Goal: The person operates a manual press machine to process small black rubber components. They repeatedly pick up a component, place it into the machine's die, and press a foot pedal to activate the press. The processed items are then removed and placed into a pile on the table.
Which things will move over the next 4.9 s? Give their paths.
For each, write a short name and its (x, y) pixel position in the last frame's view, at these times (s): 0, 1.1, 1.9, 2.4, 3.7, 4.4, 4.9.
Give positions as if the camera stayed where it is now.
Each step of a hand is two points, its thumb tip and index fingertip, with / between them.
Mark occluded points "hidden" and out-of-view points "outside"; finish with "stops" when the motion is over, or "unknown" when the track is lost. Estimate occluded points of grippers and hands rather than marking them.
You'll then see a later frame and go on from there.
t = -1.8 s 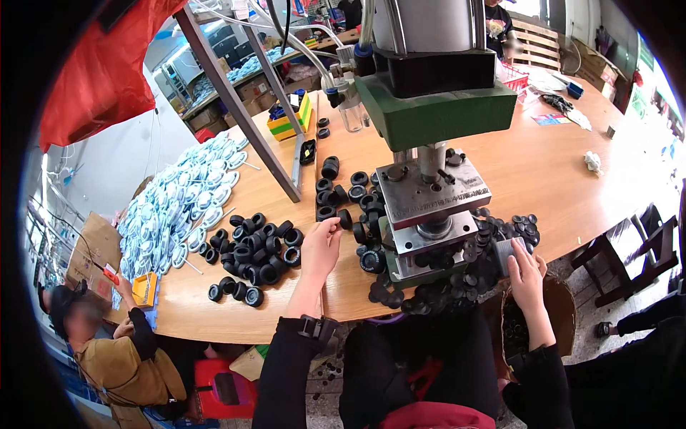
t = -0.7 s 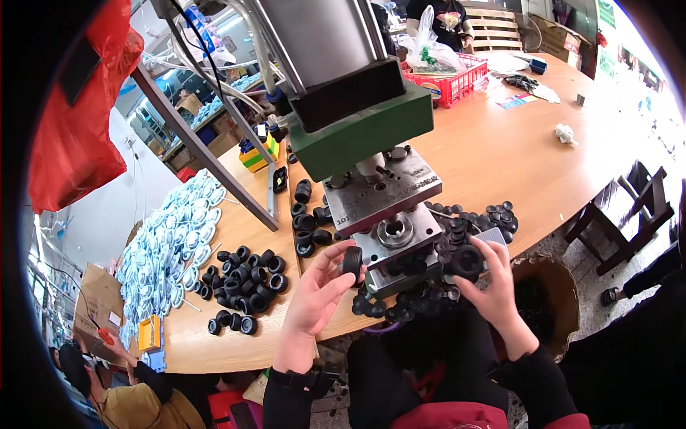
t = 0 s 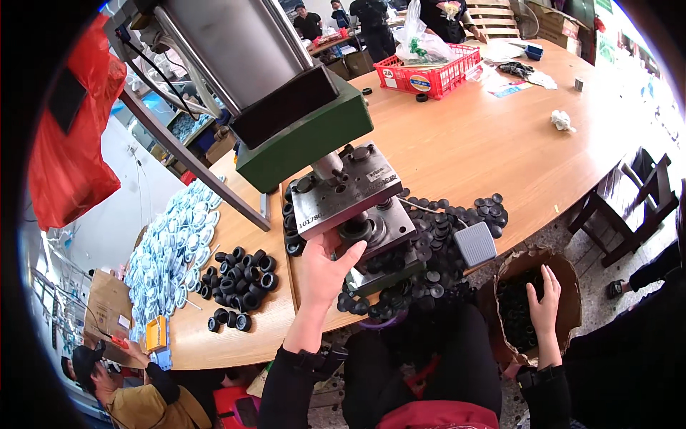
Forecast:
black rubber toy tire: (355, 226) (373, 229) (388, 236) (388, 227) hidden hidden hidden
black rubber toy tire: hidden (301, 238) (315, 235) (287, 263) (366, 226) (377, 233) (377, 233)
black rubber toy tire: hidden hidden hidden hidden (282, 256) (298, 250) (308, 250)
left hand: (363, 242)/(351, 218) (381, 227)/(363, 217) (324, 242)/(313, 222) (295, 276)/(286, 247) (380, 231)/(356, 214) (308, 260)/(292, 241) (312, 258)/(300, 240)
right hand: (531, 287)/(545, 266) (471, 249)/(479, 225) (472, 267)/(480, 236) (366, 239)/(384, 206) (471, 260)/(478, 231) (485, 259)/(491, 237) (439, 249)/(441, 225)

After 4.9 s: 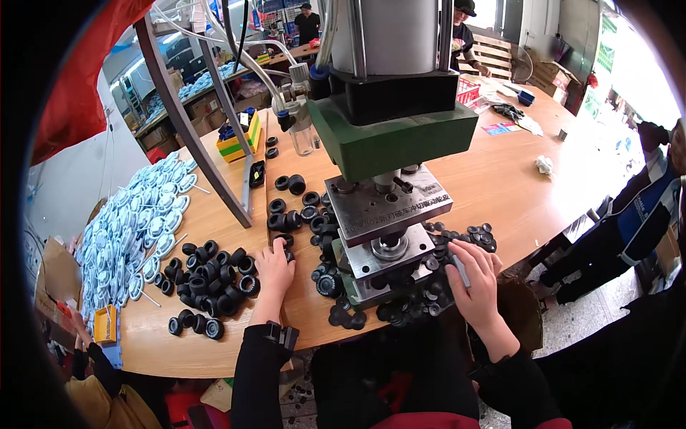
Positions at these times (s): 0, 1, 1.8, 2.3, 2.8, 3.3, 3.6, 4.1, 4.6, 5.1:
black rubber toy tire: (389, 241) (516, 298) hidden hidden hidden hidden hidden hidden hidden hidden
black rubber toy tire: (287, 255) (374, 247) (364, 238) (385, 243) (390, 236) (440, 263) (511, 308) hidden hidden hidden
black rubber toy tire: (284, 240) (284, 240) (284, 240) (283, 256) (312, 284) (355, 261) (374, 240) (374, 236) (385, 247) (385, 243)
black rubber toy tire: hidden hidden hidden hidden hidden (311, 248) (311, 248) (311, 248) (290, 251) (299, 286)
left hand: (291, 264)/(281, 243) (387, 269)/(364, 236) (395, 254)/(371, 228) (290, 269)/(281, 260) (323, 303)/(302, 264) (369, 279)/(344, 243) (395, 253)/(376, 230) (393, 252)/(366, 229) (299, 261)/(286, 250) (309, 300)/(296, 297)
right hand: (448, 268)/(454, 246) (510, 306)/(526, 288) (469, 288)/(476, 265) (470, 268)/(471, 254) (389, 250)/(414, 220) (435, 283)/(453, 251) (509, 315)/(530, 294) (471, 281)/(478, 257) (472, 272)/(475, 252) (376, 246)/(399, 223)

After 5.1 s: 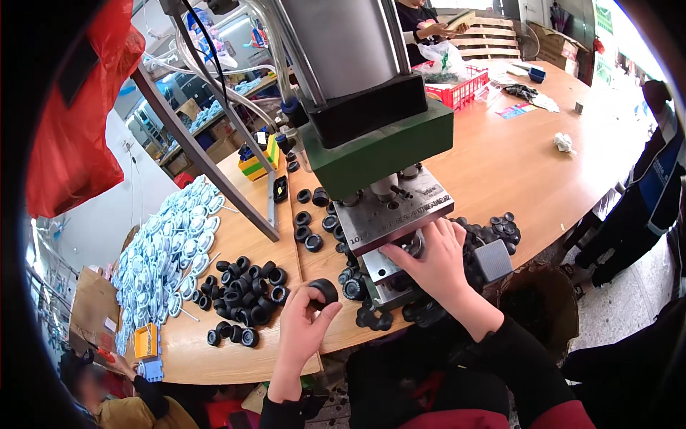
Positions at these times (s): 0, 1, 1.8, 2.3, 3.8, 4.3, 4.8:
black rubber toy tire: (322, 293) (387, 240) (406, 246) (402, 243) hidden hidden hidden
black rubber toy tire: (354, 289) hidden (353, 287) (318, 303) (402, 246) (402, 246) (406, 240)
black rubber toy tire: hidden hidden (301, 236) (301, 236) (301, 236) (306, 234) (313, 292)
left hand: (333, 305)/(320, 302) (411, 247)/(388, 233) (358, 296)/(348, 275) (329, 316)/(307, 287) (367, 263)/(350, 251) (329, 252)/(324, 231) (319, 309)/(303, 274)
right hand: (391, 249)/(411, 224) (527, 287)/(541, 264) (494, 265)/(497, 246) (391, 255)/(414, 221) (485, 266)/(490, 244) (501, 280)/(509, 252) (389, 254)/(412, 226)

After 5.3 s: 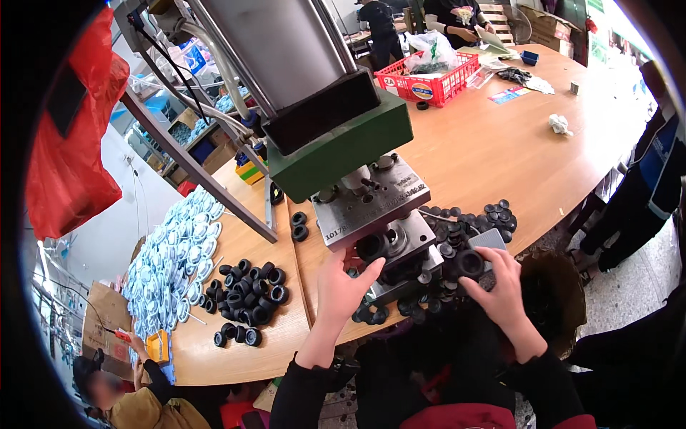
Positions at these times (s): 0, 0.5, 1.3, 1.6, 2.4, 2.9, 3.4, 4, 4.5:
black rubber toy tire: (371, 247) (382, 234) (381, 235) (377, 236) (373, 236) (373, 232) (367, 233) (349, 252) (422, 309)
left hand: (381, 262)/(365, 240) (399, 243)/(376, 229) (395, 246)/(374, 227) (392, 239)/(372, 229) (387, 243)/(372, 224) (395, 239)/(373, 225) (387, 247)/(373, 216) (352, 255)/(358, 246) (410, 302)/(432, 296)
right hand: (466, 281)/(481, 252) (540, 292)/(564, 269) (509, 268)/(517, 244) (496, 275)/(504, 250) (508, 278)/(517, 256) (504, 285)/(512, 263) (501, 285)/(510, 262) (472, 286)/(478, 262) (434, 314)/(439, 286)

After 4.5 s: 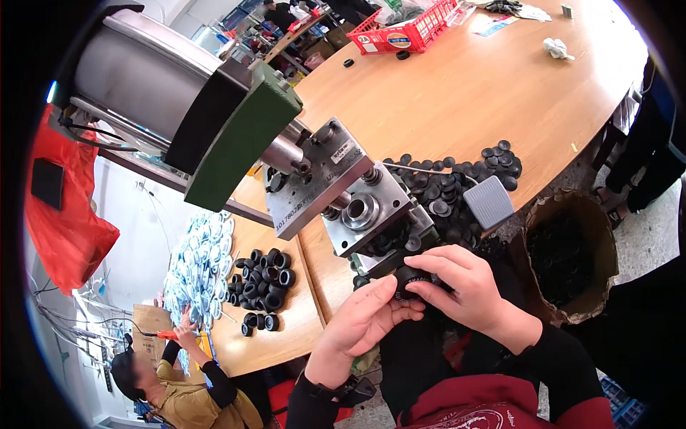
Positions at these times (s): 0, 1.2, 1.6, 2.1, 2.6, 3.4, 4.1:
black rubber toy tire: (413, 281) (351, 208) (356, 210) (350, 208) (357, 206) (360, 213) (360, 213)
left hand: (383, 280)/(414, 269) (360, 214)/(348, 203) (366, 226)/(350, 199) (371, 217)/(350, 199) (372, 219)/(353, 194) (317, 281)/(298, 267) (281, 290)/(266, 281)
right hand: (414, 290)/(412, 259) (462, 281)/(455, 261) (475, 273)/(468, 251) (486, 269)/(480, 248) (485, 268)/(481, 247) (491, 211)/(494, 184) (482, 215)/(487, 188)

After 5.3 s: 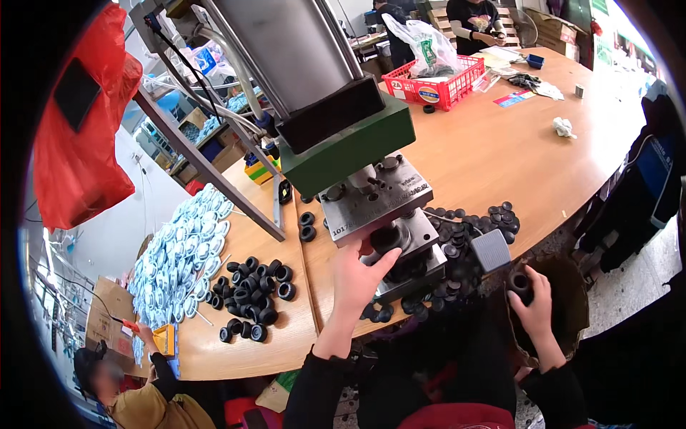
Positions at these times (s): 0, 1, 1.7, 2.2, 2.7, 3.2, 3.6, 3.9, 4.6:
black rubber toy tire: (386, 238) (389, 234) (395, 243) (395, 233) (537, 289) hidden hidden hidden hidden
black rubber toy tire: hidden (266, 318) (270, 314) (310, 312) (386, 242) (387, 235) (394, 230) (405, 231) (401, 232)
black rubber toy tire: (286, 291) (286, 291) (286, 291) (286, 291) (286, 291) (286, 291) (286, 291) (286, 291) (319, 307)
left hand: (396, 253)/(376, 229) (401, 252)/(373, 226) (267, 317)/(264, 301) (319, 325)/(305, 292) (399, 258)/(373, 228) (403, 242)/(383, 227) (408, 243)/(383, 226) (318, 276)/(300, 264) (330, 324)/(309, 288)
right hand: (512, 296)/(528, 268) (485, 266)/(491, 240) (467, 257)/(469, 234) (381, 242)/(398, 215) (530, 298)/(546, 274) (524, 289)/(535, 268) (503, 268)/(509, 245) (483, 261)/(491, 241) (386, 246)/(407, 212)

